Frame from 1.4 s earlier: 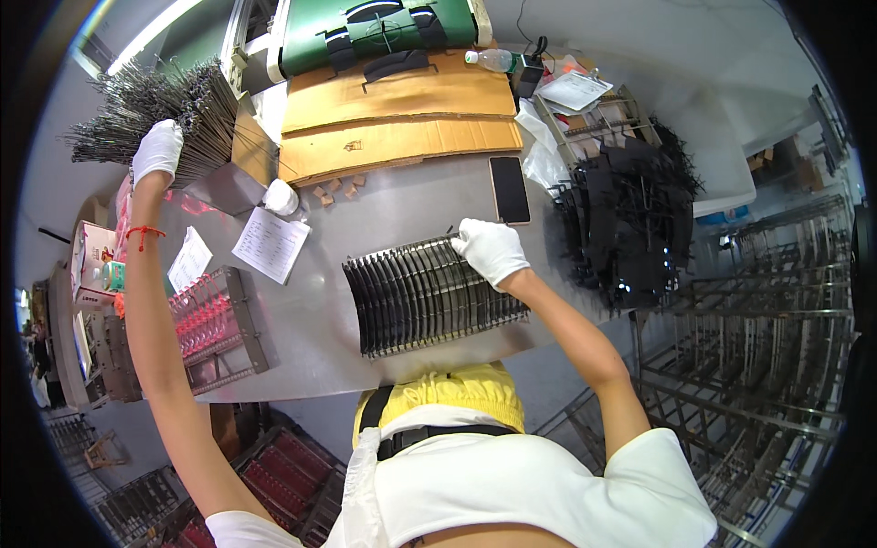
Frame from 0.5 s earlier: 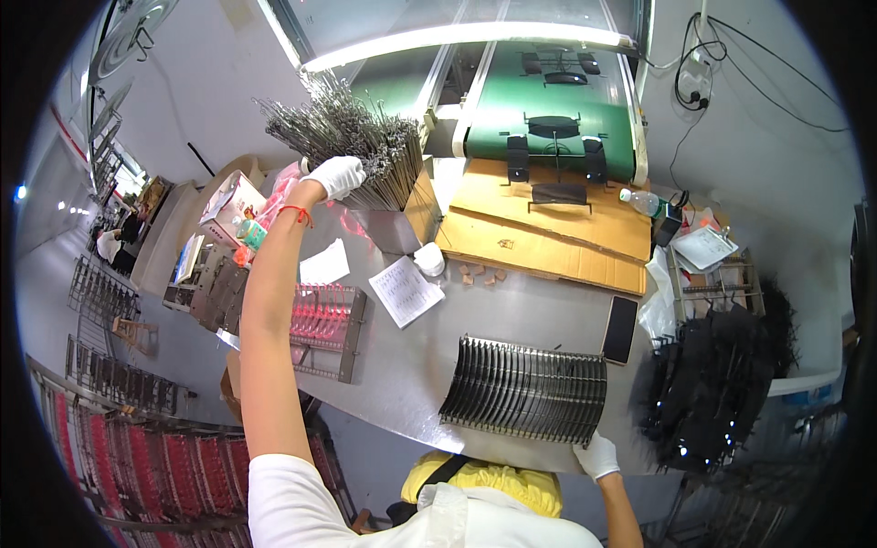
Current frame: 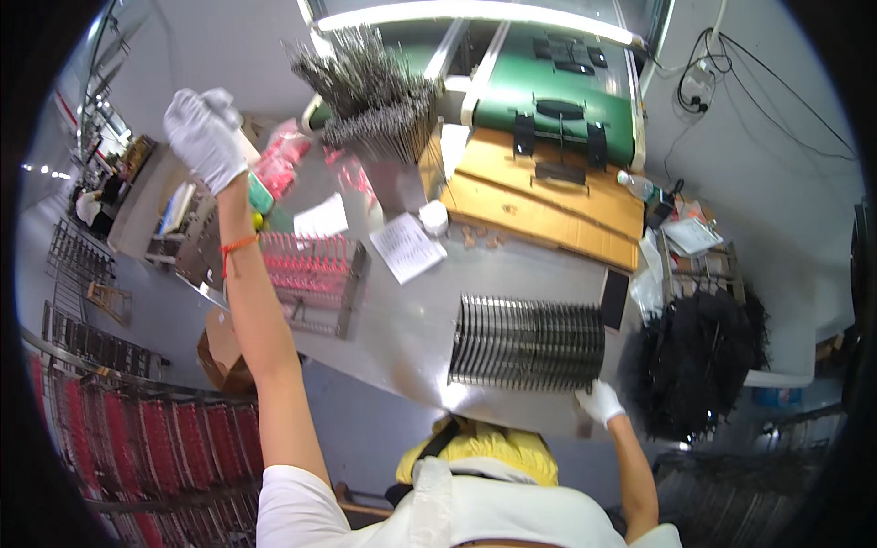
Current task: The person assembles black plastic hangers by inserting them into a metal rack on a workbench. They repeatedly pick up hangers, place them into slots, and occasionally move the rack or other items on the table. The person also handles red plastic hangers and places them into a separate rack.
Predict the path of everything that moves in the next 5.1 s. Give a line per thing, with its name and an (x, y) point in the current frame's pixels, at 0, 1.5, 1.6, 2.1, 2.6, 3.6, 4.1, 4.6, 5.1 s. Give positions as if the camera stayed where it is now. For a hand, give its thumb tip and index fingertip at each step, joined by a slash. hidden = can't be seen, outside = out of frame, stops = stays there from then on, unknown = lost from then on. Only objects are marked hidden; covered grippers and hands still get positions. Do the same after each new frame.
metal rack filled with black curved pieces: (526, 342) (514, 349) (517, 345) (521, 341) (522, 343) (530, 362) (536, 363) (542, 364) (543, 367)
thin metal rod: hidden (439, 367) (441, 368) (509, 371) hidden hidden hidden hidden hidden
thin metal rod: hidden hidden hidden hidden hidden hidden (418, 256) (471, 297) (524, 313)
left hand: (185, 91)/(209, 101) (412, 361)/(423, 366) (378, 357)/(395, 359) (433, 365)/(445, 370) (449, 376)/(441, 380) (283, 244)/(299, 242) (408, 242)/(420, 250) (437, 280)/(443, 286) (474, 292)/(477, 300)
right hand: (578, 391)/(585, 384) (489, 368)/(473, 337) (517, 368)/(500, 337) (550, 363)/(537, 335) (590, 343)/(593, 313) (621, 384)/(626, 367) (497, 313)/(481, 293) (493, 317)/(479, 296) (542, 332)/(531, 308)

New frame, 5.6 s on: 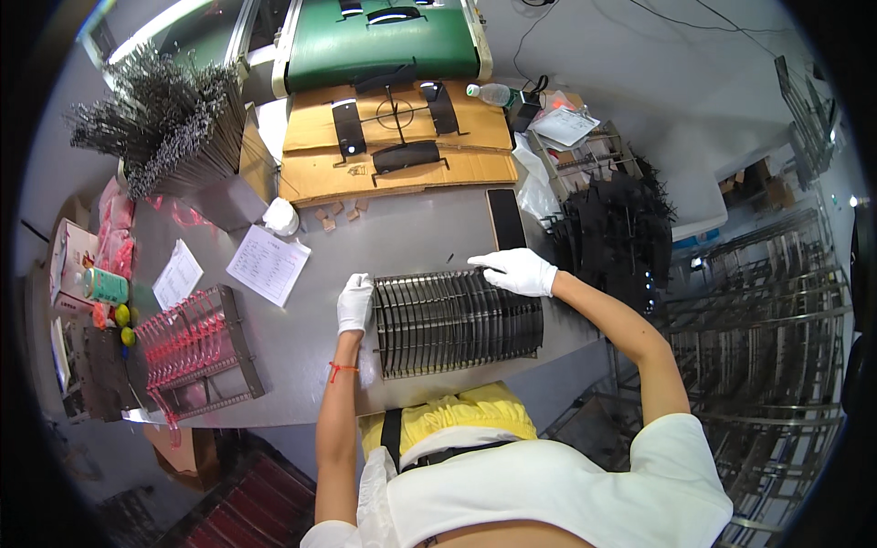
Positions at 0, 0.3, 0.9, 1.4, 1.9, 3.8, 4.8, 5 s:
metal rack filled with black curved pieces: (456, 321) (452, 322) (464, 323) (391, 257) (369, 271) hidden hidden hidden
left hand: (367, 277)/(365, 278) (374, 289)/(377, 285) (472, 351)/(488, 351) (407, 260)/(431, 276) (424, 304)/(415, 323) (348, 324)/(343, 299) (429, 409)/(432, 403) (451, 410)/(451, 404)
right hand: (488, 274)/(474, 259) (430, 225)/(423, 207) (365, 212)/(371, 212) (443, 288)/(443, 273) (434, 334)/(426, 311) unknown

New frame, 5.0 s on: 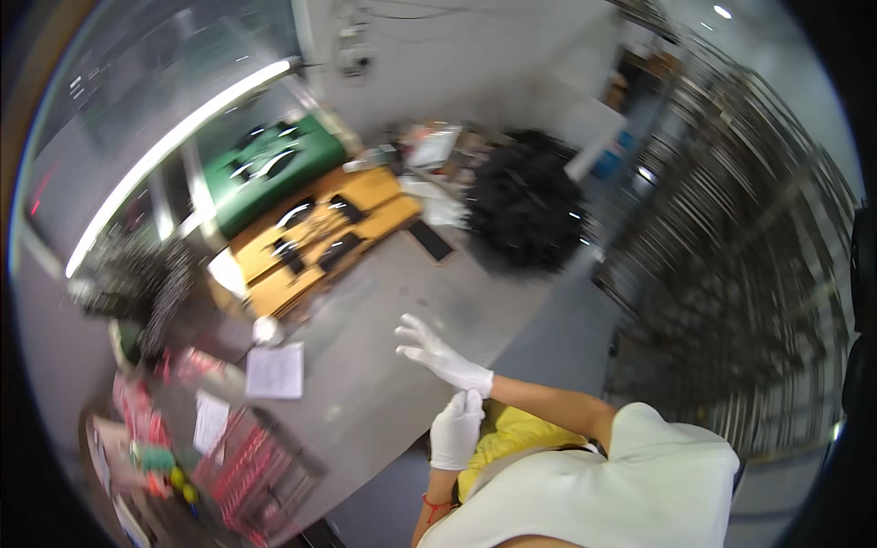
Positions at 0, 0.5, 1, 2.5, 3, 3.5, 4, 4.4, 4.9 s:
slotted metal rack: (463, 164) (463, 164) (463, 164) (485, 177) (488, 152) (458, 148) (419, 328) (436, 354) (438, 350)
left hand: (481, 405)/(479, 402) (554, 371)/(546, 370) (608, 293)/(603, 304) (429, 150)/(426, 149) (435, 130)/(428, 129) (440, 125)/(443, 134) (463, 346)/(447, 339) (464, 386)/(456, 370) (463, 369)/(453, 365)
right hand: (411, 353)/(404, 323) (551, 333)/(542, 329) (627, 329)/(622, 326) (497, 138)/(507, 138) (502, 109)/(503, 108) (480, 94)/(479, 92) (463, 268)/(444, 254) (482, 302)/(466, 283) (352, 225)/(355, 190)

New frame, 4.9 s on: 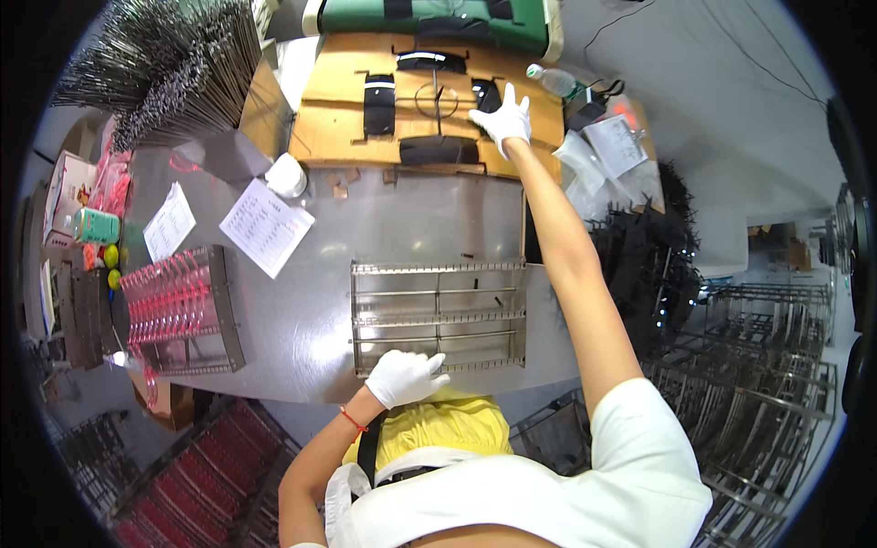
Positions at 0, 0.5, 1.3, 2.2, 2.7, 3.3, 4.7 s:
black cross-shaped plastic frame: (436, 101) (365, 277) (224, 336) (247, 375) (162, 416) (257, 381) hidden
black curved plastic piece: (486, 99) (412, 234) (366, 305) (359, 338) stops
black curved plastic piece: (438, 151) (427, 370) (218, 437) (370, 319) (369, 337) stops
black curved plastic piece: (380, 104) (291, 321) (146, 337) (164, 399) (406, 276) hidden (377, 326)
black curved plastic piece: (430, 62) (294, 204) (230, 281) (225, 304) (258, 319) (301, 337) (385, 326)
left hand: (444, 374)/(439, 359) (397, 275)/(338, 240) (183, 352)/(194, 308) (204, 356)/(265, 353) (158, 409)/(179, 397) (234, 405)/(207, 378) (355, 320)/(316, 272)
right hand: (470, 117)/(507, 85) (409, 267)/(410, 227) (358, 331)/(378, 293) (354, 328)/(378, 289) (391, 303)/(397, 275) (316, 366)/(316, 302) (621, 106)/(609, 100)

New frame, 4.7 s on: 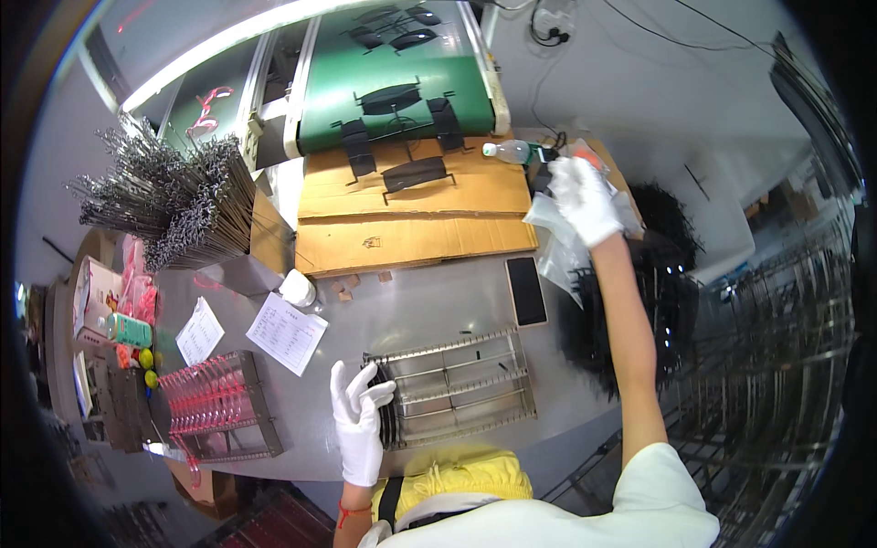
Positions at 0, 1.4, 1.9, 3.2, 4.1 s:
black cross-shaped plastic frame: (401, 137) (286, 378) (356, 402) (239, 479) (280, 376)
black curved plastic piece: (445, 123) (411, 385) hidden (408, 415) (408, 415)
black curved plastic piece: (414, 174) (299, 485) (387, 379) (414, 420) (414, 420)
black curved plastic piece: (358, 148) (194, 408) (280, 468) (415, 366) (421, 421)
black curved plastic piece: (389, 99) (278, 321) (283, 358) hidden (413, 355)
left hand: (369, 398)/(333, 362) (253, 409)/(243, 367) (319, 415)/(342, 409) (261, 477)/(273, 454) (290, 419)/(266, 397)
right hand: (575, 162)/(563, 160) (407, 409)/(418, 382) (412, 406)/(388, 388) (418, 397)/(410, 364) (417, 404)/(406, 375)

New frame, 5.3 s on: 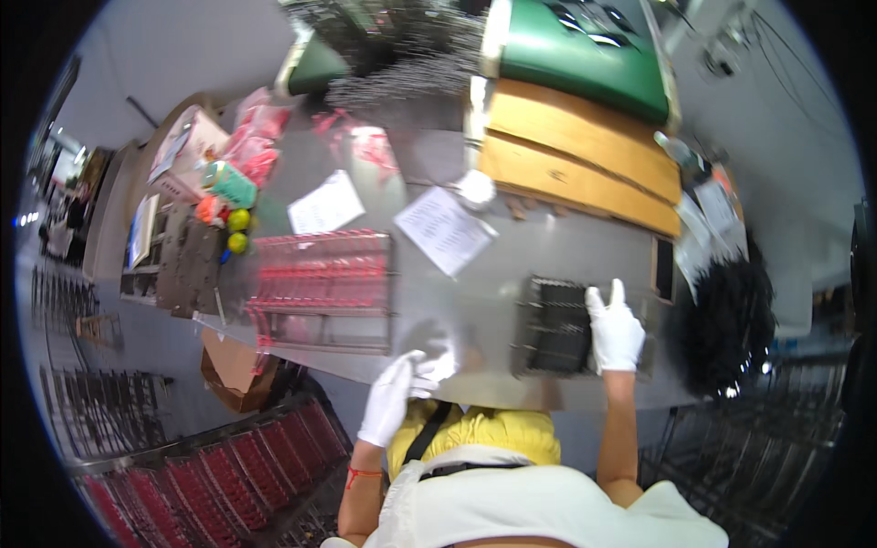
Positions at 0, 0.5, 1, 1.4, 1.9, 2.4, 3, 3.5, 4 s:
pink translucent plastic frame: (370, 148) (383, 132) (218, 155) (213, 152) (133, 216) (144, 232) (211, 171) (197, 272) (144, 358)
pink translucent curved piece: hidden hidden (262, 154) (270, 180) (198, 195) (183, 190) (270, 201) (317, 312) (306, 342)
left hand: (406, 360)/(422, 355) (210, 332)/(232, 331) (196, 232)/(194, 206) (218, 176)/(225, 138) (167, 211)/(150, 174) (154, 223)/(169, 226) (190, 171)/(217, 185) (235, 285)/(248, 292) (164, 347)/(172, 340)
right hand: (579, 296)/(606, 289) (382, 150)/(379, 154) (259, 166)/(258, 181) (265, 184)/(266, 223) (170, 255)/(192, 265) (159, 175)/(174, 167) (233, 135)/(242, 139) (307, 296)/(298, 274) (299, 330)/(309, 332)

